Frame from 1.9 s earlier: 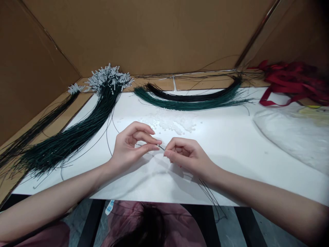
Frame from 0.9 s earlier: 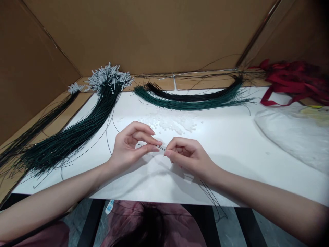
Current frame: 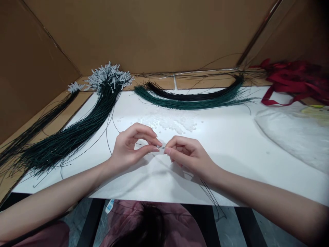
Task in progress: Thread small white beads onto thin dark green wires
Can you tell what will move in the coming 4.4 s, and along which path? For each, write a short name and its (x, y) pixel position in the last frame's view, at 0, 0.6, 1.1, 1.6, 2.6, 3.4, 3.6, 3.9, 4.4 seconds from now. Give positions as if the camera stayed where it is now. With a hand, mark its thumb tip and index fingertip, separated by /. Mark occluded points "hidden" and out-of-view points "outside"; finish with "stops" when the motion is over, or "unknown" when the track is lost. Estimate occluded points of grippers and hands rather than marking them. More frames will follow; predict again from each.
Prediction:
left hand: (159, 152)/(154, 137) (160, 153)/(159, 139) (156, 147)/(154, 132) (158, 146)/(157, 132) (159, 134)/(161, 130) (157, 143)/(157, 143) (158, 145)/(157, 141) (160, 144)/(159, 138) (160, 144)/(159, 138)

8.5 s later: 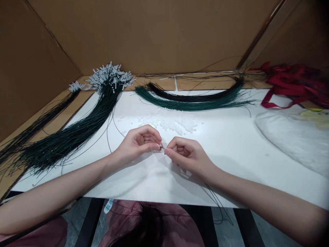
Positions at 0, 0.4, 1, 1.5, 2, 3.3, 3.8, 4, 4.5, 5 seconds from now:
left hand: (161, 147)/(160, 141) (161, 147)/(159, 141) (161, 148)/(160, 143) (162, 149)/(160, 144) (163, 151)/(161, 146) (163, 152)/(162, 148) stops

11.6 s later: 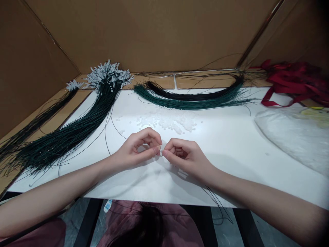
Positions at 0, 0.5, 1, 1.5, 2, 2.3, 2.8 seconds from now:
bunch of thin dark green wires: (208, 188) (207, 188) (206, 188) (205, 187) (199, 181) (193, 173) (193, 176)
left hand: (159, 150)/(160, 145) (159, 152)/(160, 142) (159, 152)/(160, 141) (159, 148)/(161, 140) (162, 152)/(161, 144) (159, 148)/(154, 137) (150, 134)/(153, 127)

